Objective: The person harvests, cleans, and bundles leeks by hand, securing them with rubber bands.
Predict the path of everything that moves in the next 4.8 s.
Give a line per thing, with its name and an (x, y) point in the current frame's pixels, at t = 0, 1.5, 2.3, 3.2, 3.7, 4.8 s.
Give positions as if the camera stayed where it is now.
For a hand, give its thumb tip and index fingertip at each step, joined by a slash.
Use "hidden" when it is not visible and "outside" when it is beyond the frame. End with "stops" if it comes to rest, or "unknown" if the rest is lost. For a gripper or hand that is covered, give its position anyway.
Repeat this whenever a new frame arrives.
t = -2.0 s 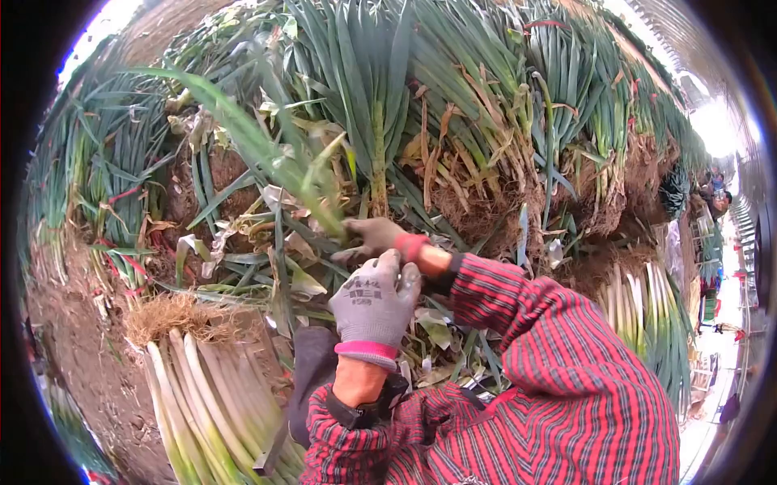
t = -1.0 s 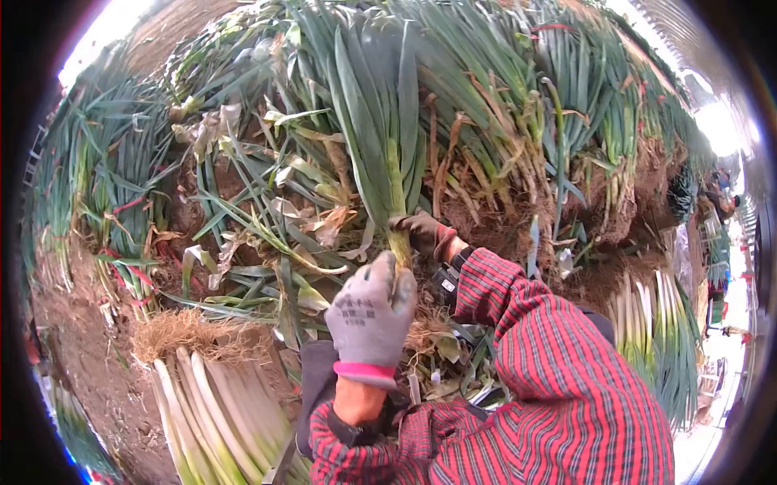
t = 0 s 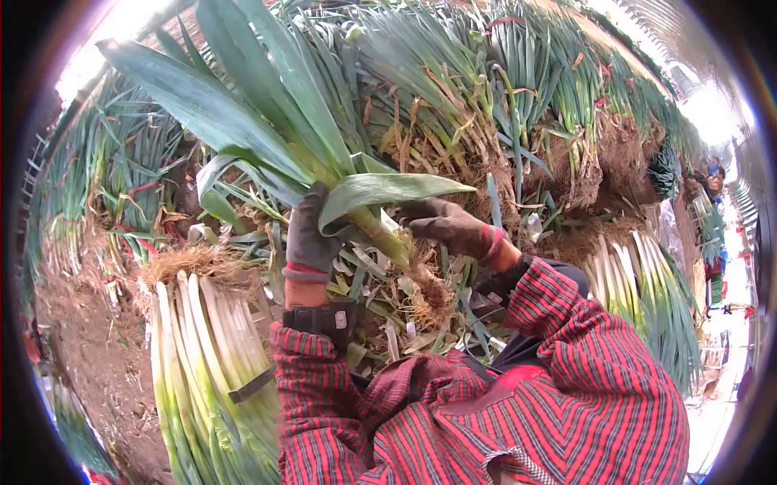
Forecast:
large thick leek: (334, 184) (351, 160) (342, 179) (302, 165) (202, 120) (166, 75)
broad outer leek leaves: hidden (391, 152) (408, 195) (535, 295) (566, 281) hidden
left hand: (324, 194)/(329, 182) (320, 168)/(341, 157) (337, 162)/(354, 153) (260, 126)/(287, 135) (170, 69)/(180, 77) unknown
right hand: (411, 221)/(404, 210) (389, 197)/(385, 169) (406, 242)/(404, 212) (555, 315)/(540, 301) (568, 297)/(562, 306) (553, 319)/(532, 309)

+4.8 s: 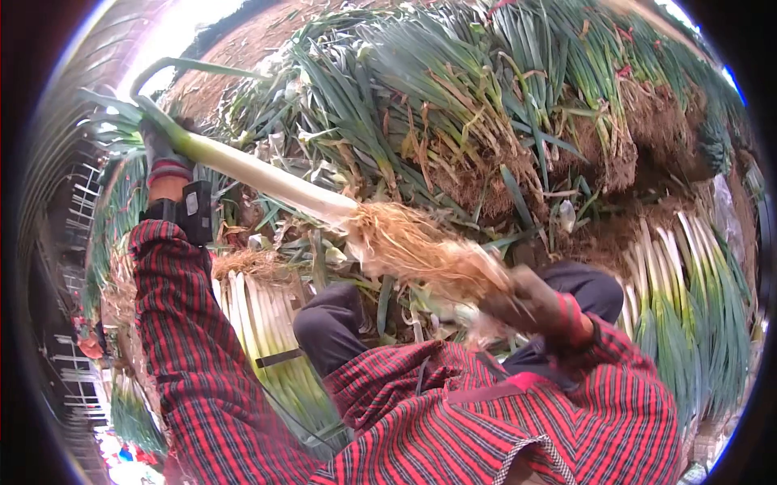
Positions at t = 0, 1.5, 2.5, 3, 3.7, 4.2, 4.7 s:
large thick leek: (188, 143) (467, 174) (495, 212) (505, 209) (492, 240) (499, 232) (515, 282)
leek leaf with wide pale sheath: hidden hidden hidden hidden (433, 206) (418, 207) (306, 189)
left hand: (140, 116)/(166, 113) (512, 196)/(521, 172) (467, 197)/(482, 200) (476, 196)/(482, 192) (450, 234)/(456, 223) (396, 232)/(417, 251) (250, 188)/(263, 174)
right hand: (481, 305)/(466, 294) (532, 219)/(517, 180) (503, 246)/(497, 233) (505, 241)/(519, 211) (487, 266)/(483, 230) (508, 257)/(517, 224) (523, 316)/(527, 282)

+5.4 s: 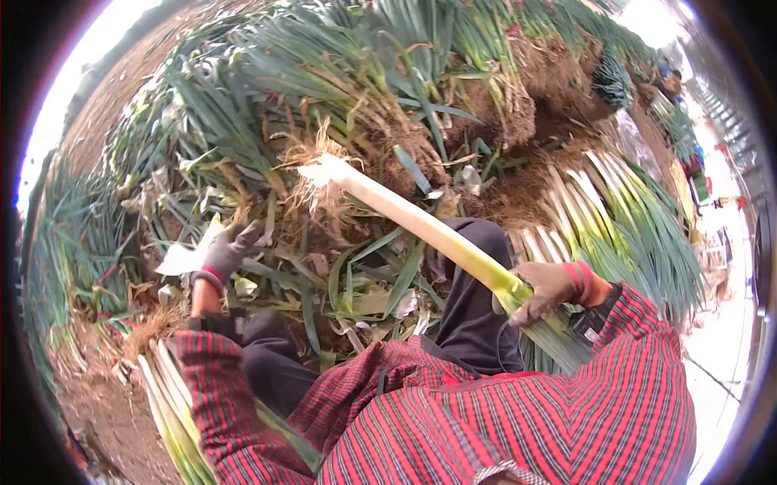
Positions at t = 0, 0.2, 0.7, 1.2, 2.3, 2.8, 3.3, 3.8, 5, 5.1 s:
large thick leek: (500, 284) (505, 287) (512, 299) (530, 309) hidden hidden hidden hidden hidden hidden
slender leek: hidden hidden hidden hidden hidden (354, 98) (308, 150) (241, 225) (246, 244) (250, 246)
leek leaf with wide pale sheath: (194, 252) (255, 219) stops
narrow yellow-tipped leek leaves: hidden hidden hidden hidden hidden hidden hidden hidden (228, 207) (243, 212)
left hand: (254, 233)/(249, 230) (330, 182)/(310, 170) (317, 194)/(317, 185) (257, 250)/(237, 229) (315, 265)/(311, 259) (301, 241)/(293, 233) (262, 201)/(258, 195) (224, 221)/(231, 208) (253, 243)/(249, 227) (248, 238)/(247, 221)
right hand: (510, 326)/(507, 310) (511, 327)/(507, 312) (521, 338)/(503, 330) (539, 343)/(527, 330) (472, 144)/(474, 138) (349, 111)/(356, 101) (315, 184)/(314, 174) (273, 234)/(273, 207) (246, 243)/(240, 234) (257, 250)/(250, 239)

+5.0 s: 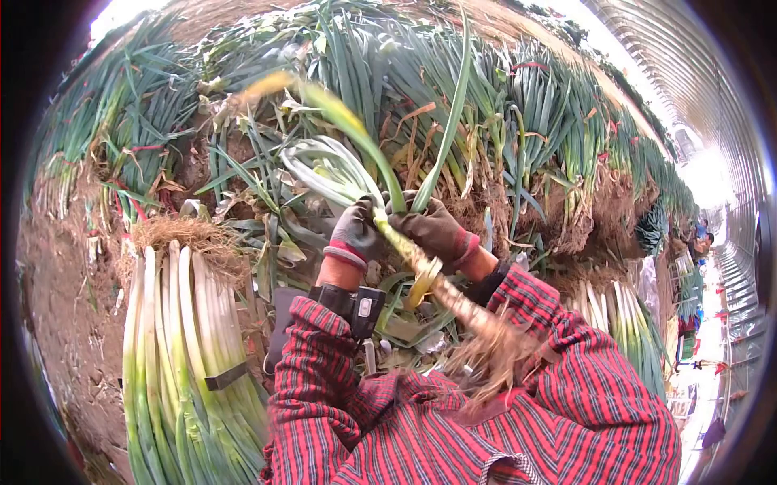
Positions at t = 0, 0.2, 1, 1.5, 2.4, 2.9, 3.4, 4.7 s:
slender leek: (380, 218) (391, 223) (270, 188) (322, 184) (338, 185) (322, 205) (333, 183) (585, 348)
narrow yellow-tipped leek leaves: (395, 176) (415, 191) (454, 255) hidden hidden hidden hidden hidden
left hand: (380, 221)/(386, 205) (386, 214)/(393, 199) (261, 170)/(251, 157) (313, 187)/(291, 154) (336, 166)/(342, 160) (321, 177)/(315, 170) (351, 159)/(342, 161) (342, 241)/(327, 229)
right hand: (392, 218)/(388, 206) (408, 232)/(403, 218) (516, 296)/(508, 290) (412, 268)/(428, 229) (391, 244)/(406, 233) (428, 346)/(424, 332) (470, 276)/(466, 254) (580, 369)/(586, 344)

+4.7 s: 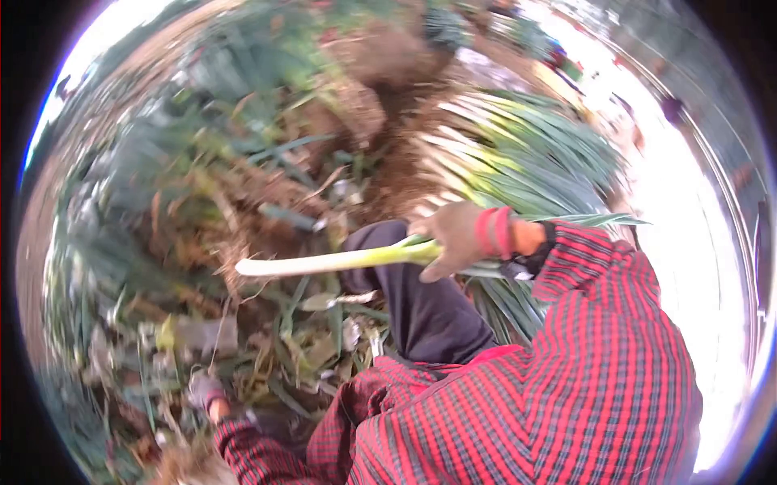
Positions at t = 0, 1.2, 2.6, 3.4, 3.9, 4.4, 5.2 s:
slender leek: (419, 251) (654, 256) hidden hidden hidden hidden hidden
leek with bulbous base: hidden hidden hidden (185, 300) (150, 368) (164, 374) (176, 368)
left hand: (213, 369)/(201, 373) (255, 371)/(239, 365) (203, 361)/(194, 353) (212, 376)/(201, 371) (137, 362)/(139, 360) (158, 381)/(157, 371) (152, 386)/(150, 367)
right hand: (431, 281)/(420, 239) (634, 236)/(639, 235) (168, 303)/(169, 300) (197, 319)/(201, 303) (202, 366)/(178, 346) (207, 362)/(189, 367) (240, 378)/(241, 376)

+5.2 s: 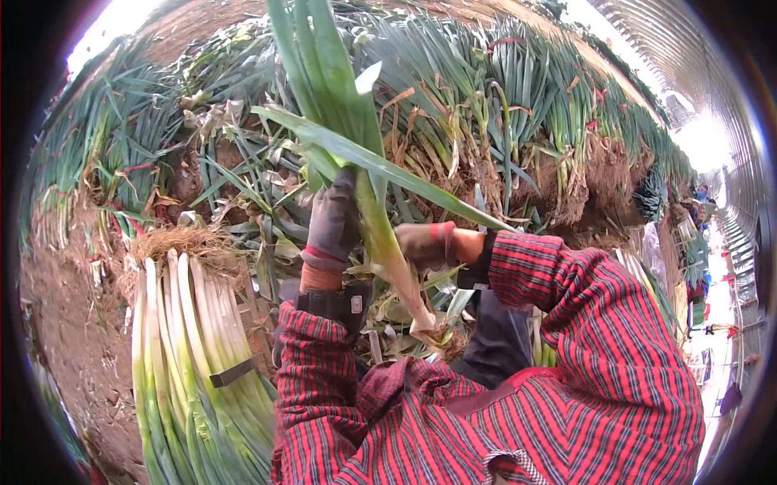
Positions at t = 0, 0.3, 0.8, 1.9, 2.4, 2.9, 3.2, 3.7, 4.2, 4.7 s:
leek with bulbous base: (364, 194) (390, 194) (509, 192) (515, 197) (519, 199) (535, 200) (537, 201) (470, 209) (460, 190) (474, 201)
small leek leaf strip: hidden hidden hidden hidden hidden hidden hidden (489, 371) (433, 395) hidden
left hand: (346, 176)/(358, 166) (373, 188)/(377, 185) (420, 283)/(409, 262) (473, 294)/(475, 248) (459, 294)/(460, 289) (463, 265)/(458, 257) (463, 284)/(477, 291) (451, 359)/(459, 383) (420, 434)/(422, 432) (461, 259)/(447, 244)
right hand: (389, 261)/(383, 261) (402, 197)/(382, 196) (511, 163)/(491, 162) (530, 165)/(526, 168) (519, 165)/(519, 167) (540, 164)/(519, 154) (548, 166)/(524, 150) (470, 171)/(464, 173) (465, 169)/(465, 168) (490, 156)/(457, 167)

